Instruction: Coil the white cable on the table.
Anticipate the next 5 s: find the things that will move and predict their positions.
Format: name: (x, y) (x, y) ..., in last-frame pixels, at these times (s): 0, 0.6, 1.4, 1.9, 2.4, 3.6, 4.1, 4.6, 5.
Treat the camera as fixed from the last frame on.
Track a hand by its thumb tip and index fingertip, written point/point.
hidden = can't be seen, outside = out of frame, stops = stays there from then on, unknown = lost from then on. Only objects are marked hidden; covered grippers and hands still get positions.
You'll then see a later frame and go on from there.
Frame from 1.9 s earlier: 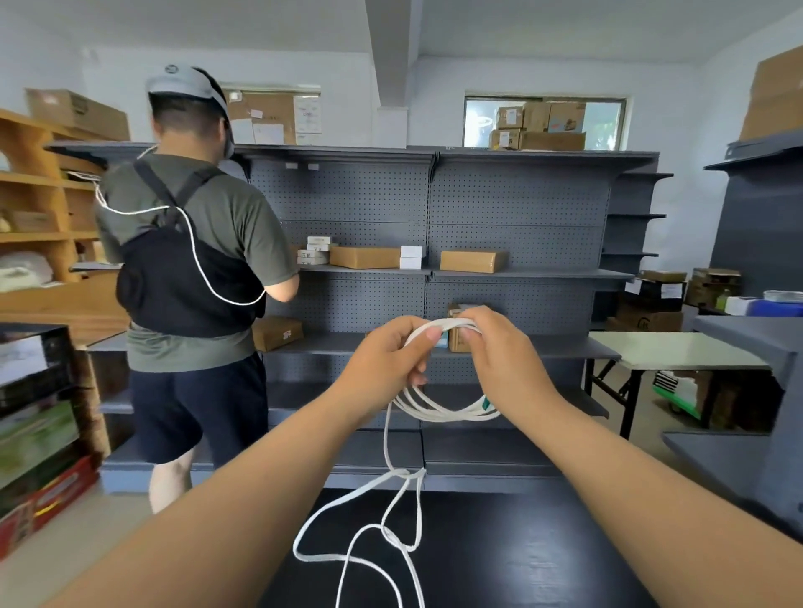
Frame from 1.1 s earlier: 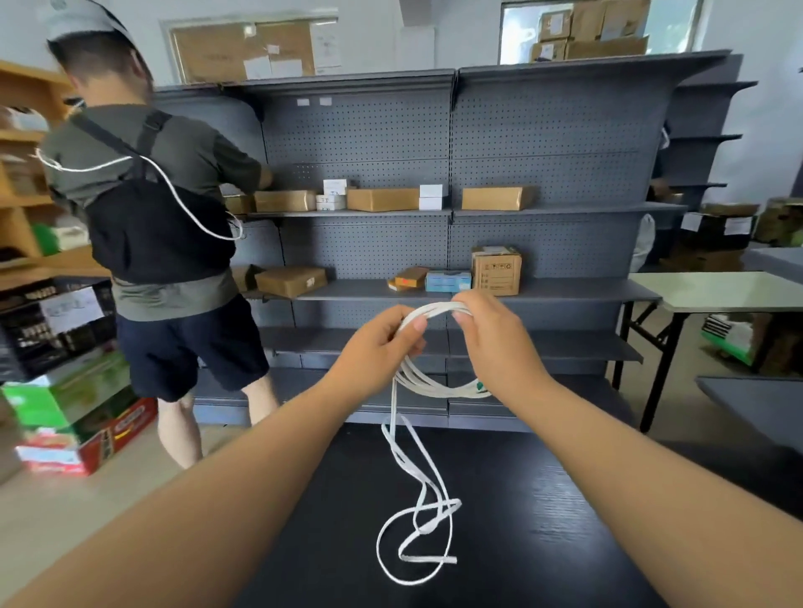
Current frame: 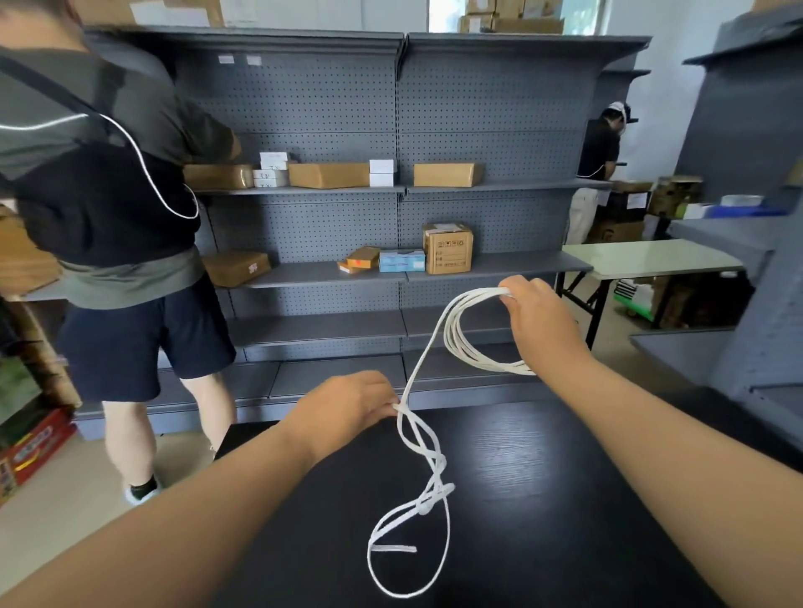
white cable: (483, 336) (487, 330) (447, 310) (453, 313) (455, 315) (438, 341) (446, 329) (464, 308) (456, 313)
left hand: (406, 402)/(396, 406) (344, 390)/(365, 384) (361, 328)/(384, 335) (417, 274)/(435, 275) (414, 269)/(436, 286) (426, 272)/(433, 298) (424, 277)/(432, 294) (429, 285)/(440, 291) (436, 271)/(437, 288)
right hand: (506, 291)/(503, 293) (519, 282)/(516, 284) (468, 262)/(457, 260) (472, 256)/(459, 253) (493, 259)/(475, 260) (441, 278)/(437, 269) (465, 261)/(462, 263) (509, 257)/(497, 260) (477, 271)/(483, 241)

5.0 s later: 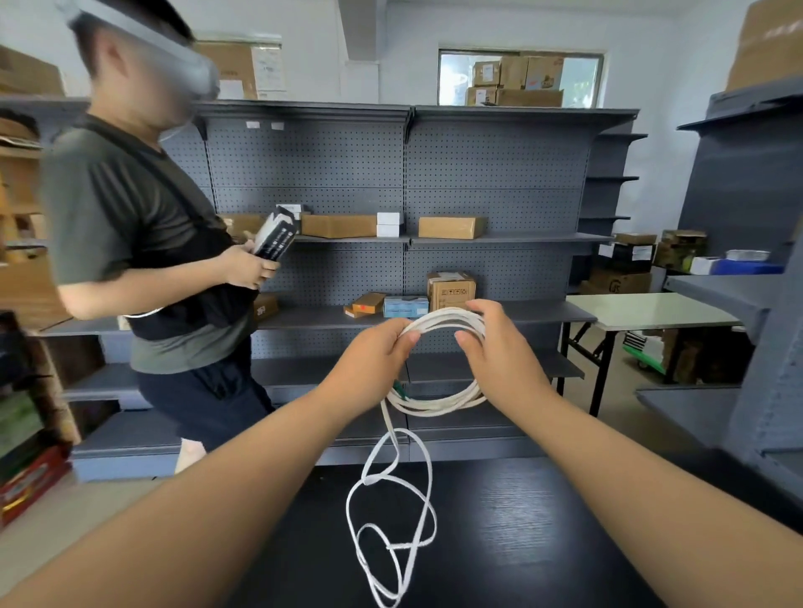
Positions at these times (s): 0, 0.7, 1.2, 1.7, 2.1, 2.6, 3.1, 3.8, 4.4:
white cable: (437, 367) (436, 342) (418, 341) (348, 363) (292, 373) (313, 375) (337, 352) (384, 339) (419, 362)
left hand: (417, 327)/(418, 343) (382, 327)/(415, 353) (347, 332)/(341, 351) (237, 262)/(241, 290) (204, 272)/(198, 304) (225, 360)/(227, 382) (272, 346)/(292, 367) (340, 315)/(346, 315) (389, 307)/(406, 301)
right hand: (457, 328)/(464, 299) (457, 287)/(455, 285) (441, 291)/(445, 291) (363, 312)/(373, 313) (320, 319)/(331, 324) (325, 319)/(333, 319) (367, 298)/(368, 296) (431, 293)/(425, 296) (442, 300)/(443, 273)

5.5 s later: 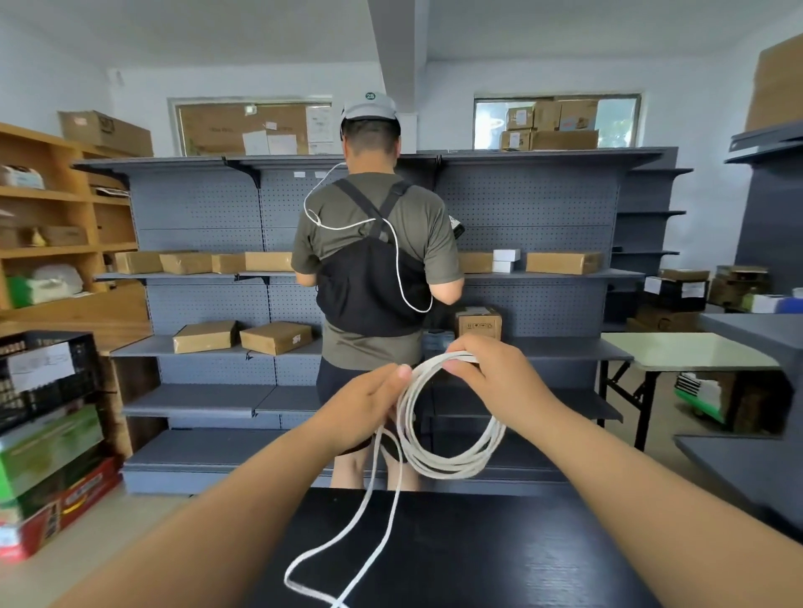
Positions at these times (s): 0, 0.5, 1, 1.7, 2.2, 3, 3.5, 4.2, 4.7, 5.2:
white cable: (449, 416) (455, 381) (418, 396) (358, 390) (353, 373) (367, 400) (394, 437) (435, 562) (467, 519) (448, 523)
left hand: (413, 364)/(416, 397) (362, 377)/(371, 383) (272, 353)/(274, 342) (304, 353)/(319, 381) (326, 354)/(335, 358) (370, 356)/(362, 353) (374, 402)/(373, 413) (426, 527)/(414, 534) (441, 501)/(440, 502) (442, 481)/(437, 480)
right hand: (445, 356)/(442, 351) (452, 324)/(450, 323) (408, 346)/(409, 344) (356, 337)/(359, 336) (371, 319)/(373, 317) (375, 363)/(382, 356) (411, 395)/(410, 400) (450, 508)/(447, 514) (503, 481)/(501, 496) (470, 481)/(462, 456)

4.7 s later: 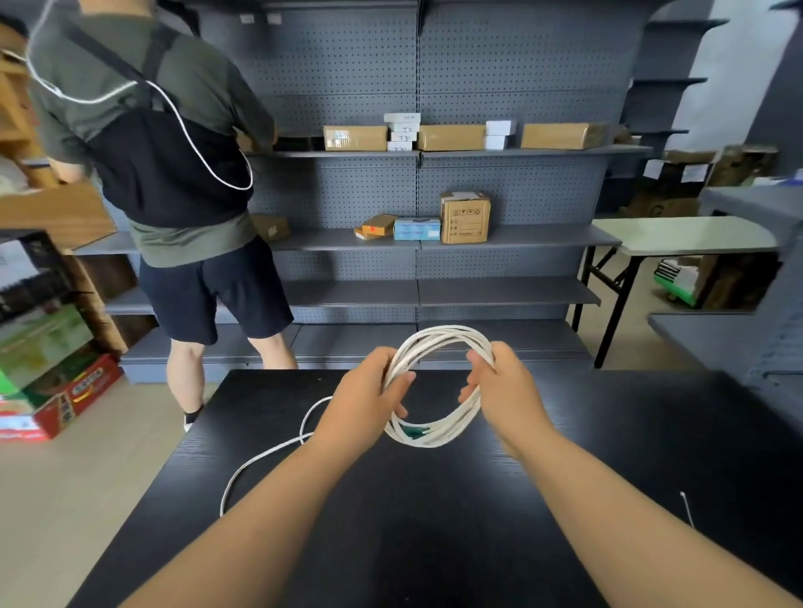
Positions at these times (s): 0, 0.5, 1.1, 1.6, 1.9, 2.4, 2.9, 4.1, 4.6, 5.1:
white cable: (437, 386) (417, 390) (401, 356) (403, 349) (397, 381) (405, 378) (405, 384) (403, 363) (391, 379) (392, 354)
left hand: (410, 371)/(409, 372) (411, 353)/(406, 352) (382, 348)/(379, 343) (377, 308)/(386, 305) (390, 328)/(394, 325) (392, 347)/(390, 344) (381, 334)/(389, 329) (369, 337)/(371, 351) (373, 340)/(363, 346) (352, 340)/(360, 350)
right hand: (476, 351)/(472, 364) (441, 352)/(434, 328) (437, 323)/(428, 325) (436, 315)/(431, 318) (403, 338)/(409, 318) (423, 327)/(421, 333) (432, 336)/(427, 336) (447, 324)/(436, 318) (404, 341)/(400, 331) (427, 319)/(415, 322)

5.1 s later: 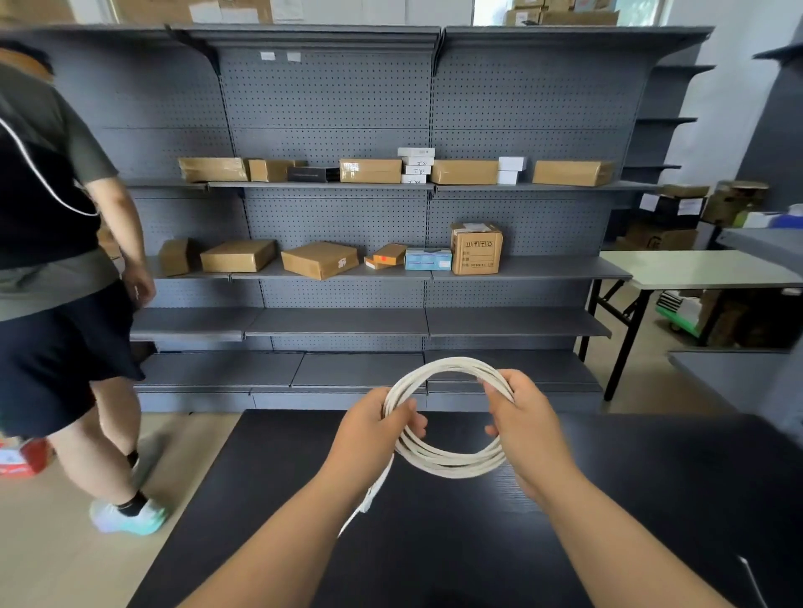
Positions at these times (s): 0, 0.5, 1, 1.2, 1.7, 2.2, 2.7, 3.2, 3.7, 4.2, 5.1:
white cable: (452, 417) (448, 453) (450, 448) (457, 432) (449, 445) (437, 470) (440, 444) (443, 468) (482, 398) (522, 434) (520, 428)
left hand: (407, 401)/(417, 412) (411, 402)/(415, 419) (427, 429)/(424, 430) (425, 419)/(425, 421) (413, 414)/(410, 432) (429, 436)/(426, 439) (408, 412)/(406, 422) (426, 421)/(416, 422) (400, 400)/(424, 417) (458, 368)/(482, 360) (480, 404)/(481, 428)
right hand: (489, 379)/(475, 381) (461, 402)/(463, 379) (478, 391)/(466, 391) (494, 385)/(480, 384) (474, 400)/(473, 380) (452, 419)/(448, 424) (471, 397)/(463, 403) (444, 418)/(444, 406) (510, 350)/(500, 356) (523, 374)/(523, 379) (550, 373)/(541, 372)

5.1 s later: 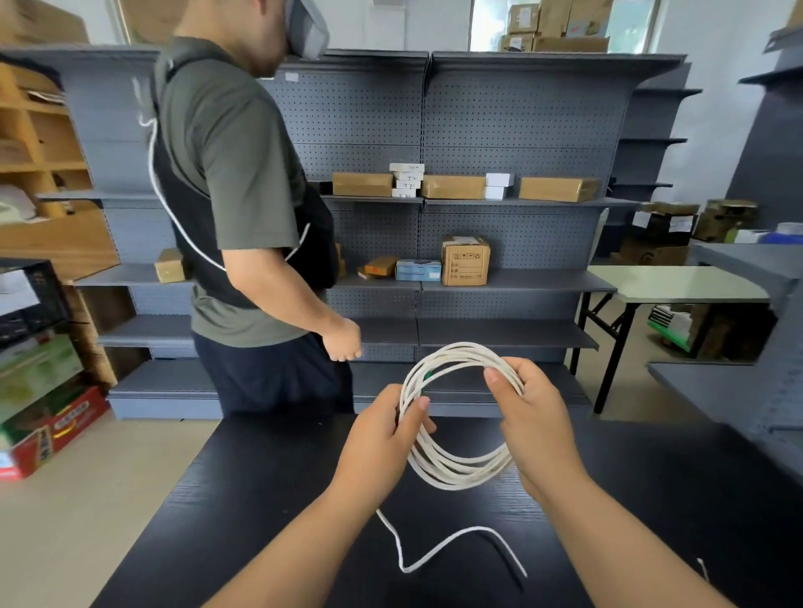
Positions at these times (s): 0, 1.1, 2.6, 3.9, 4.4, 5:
white cable: (459, 416) (261, 420) (288, 451) (297, 477) (289, 479) (275, 494)
left hand: (423, 394)/(426, 417) (259, 361)/(249, 360) (284, 413)/(279, 417) (274, 449)/(274, 455) (265, 429)/(265, 443) (266, 460)/(270, 461)
right hand: (488, 366)/(479, 365) (285, 358)/(284, 347) (306, 395)/(312, 395) (321, 424)/(320, 422) (322, 440)/(327, 428) (312, 440)/(302, 434)

